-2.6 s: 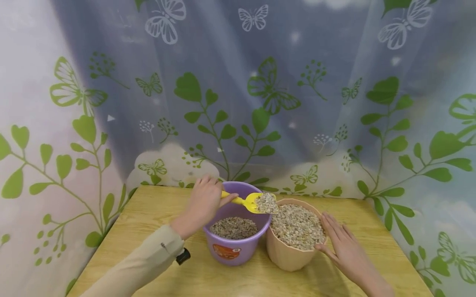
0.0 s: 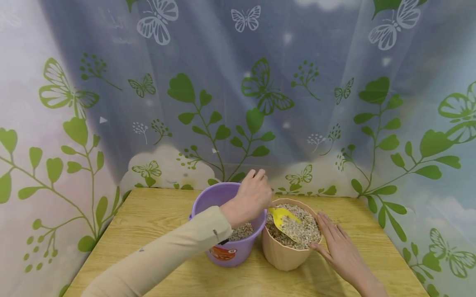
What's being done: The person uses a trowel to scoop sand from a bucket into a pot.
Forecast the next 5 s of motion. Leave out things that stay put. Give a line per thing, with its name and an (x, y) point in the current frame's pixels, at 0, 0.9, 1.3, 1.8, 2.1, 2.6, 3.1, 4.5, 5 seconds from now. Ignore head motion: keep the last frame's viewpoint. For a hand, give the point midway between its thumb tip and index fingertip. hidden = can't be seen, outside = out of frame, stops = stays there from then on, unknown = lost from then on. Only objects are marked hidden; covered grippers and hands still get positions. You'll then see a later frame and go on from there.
yellow plastic trowel: (278, 215) (269, 202) (260, 194) (221, 208) (213, 218) (218, 225) (226, 223) (233, 217) (229, 210)
left hand: (265, 201) (256, 178) (239, 184) (205, 196) (204, 198) (211, 206) (214, 206) (217, 207) (209, 200)
right hand: (308, 225) (308, 224) (305, 223) (271, 215) (257, 212) stops

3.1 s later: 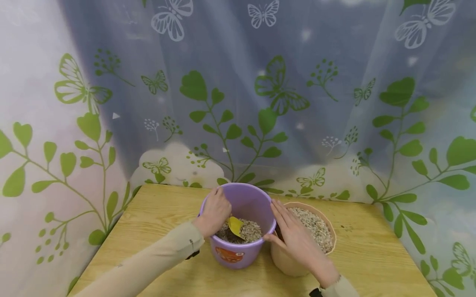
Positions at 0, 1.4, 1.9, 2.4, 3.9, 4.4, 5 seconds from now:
yellow plastic trowel: (234, 224) (242, 218) (238, 212) (234, 213) (283, 206) (296, 215) (294, 210)
left hand: (222, 207) (226, 208) (219, 201) (214, 204) (261, 196) (279, 202) (280, 196)
right hand: (266, 216) (267, 216) (267, 216) (268, 216) (320, 229) stops

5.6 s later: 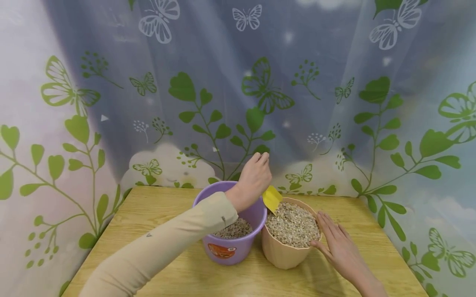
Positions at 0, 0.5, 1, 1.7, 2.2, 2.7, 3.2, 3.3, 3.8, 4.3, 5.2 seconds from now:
yellow plastic trowel: (271, 196) (267, 187) (226, 195) (214, 227) (221, 229) (224, 229) (230, 226) (231, 225) (232, 219) (230, 212) (223, 208)
left hand: (258, 174) (247, 174) (210, 182) (215, 203) (212, 211) (217, 212) (220, 214) (219, 214) (218, 212) (213, 203) (203, 203)
right hand: (309, 223) (306, 221) (269, 212) unknown

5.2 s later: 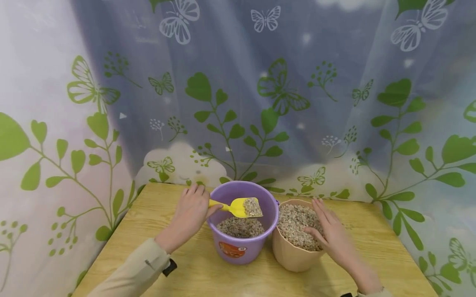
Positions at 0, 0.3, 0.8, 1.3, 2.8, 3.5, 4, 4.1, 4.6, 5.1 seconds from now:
yellow plastic trowel: (235, 207) (241, 203) (272, 200) (297, 217) (294, 221) (284, 212) (263, 195) (253, 194) (225, 212) (232, 216)
left hand: (216, 201) (221, 198) (249, 194) (275, 207) (276, 202) (267, 184) (242, 185) (233, 184) (217, 193) (226, 204)
right hand: (303, 210) (322, 221) (321, 228) (321, 228) unknown

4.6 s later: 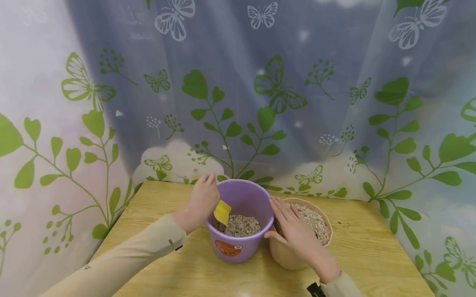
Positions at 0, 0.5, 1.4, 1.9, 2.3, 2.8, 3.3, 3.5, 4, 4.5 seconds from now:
yellow plastic trowel: (222, 210) (229, 215) (241, 223) (240, 226) (240, 223) (239, 210) (232, 205) (231, 205) (228, 205) (236, 198)
left hand: (213, 191) (223, 203) (233, 208) (231, 213) (226, 211) (221, 205) (213, 202) (212, 202) (209, 202) (215, 196)
right hand: (267, 213) (264, 214) (263, 214) (263, 214) (263, 214) (263, 214) (263, 213) (264, 214) (296, 213) (319, 224)

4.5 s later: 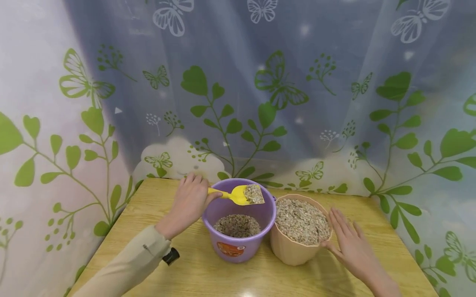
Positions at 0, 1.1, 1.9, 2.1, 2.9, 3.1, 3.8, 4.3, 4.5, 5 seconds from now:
yellow plastic trowel: (237, 196) (296, 210) (295, 200) (292, 197) (280, 188) (277, 188) (228, 212) (231, 218) (233, 217) (242, 224)
left hand: (216, 193) (278, 198) (280, 190) (279, 187) (263, 173) (256, 177) (218, 192) (222, 201) (224, 198) (235, 205)
right hand: (319, 220) (320, 221) (319, 222) (320, 222) (319, 222) (319, 219) (269, 211) stops

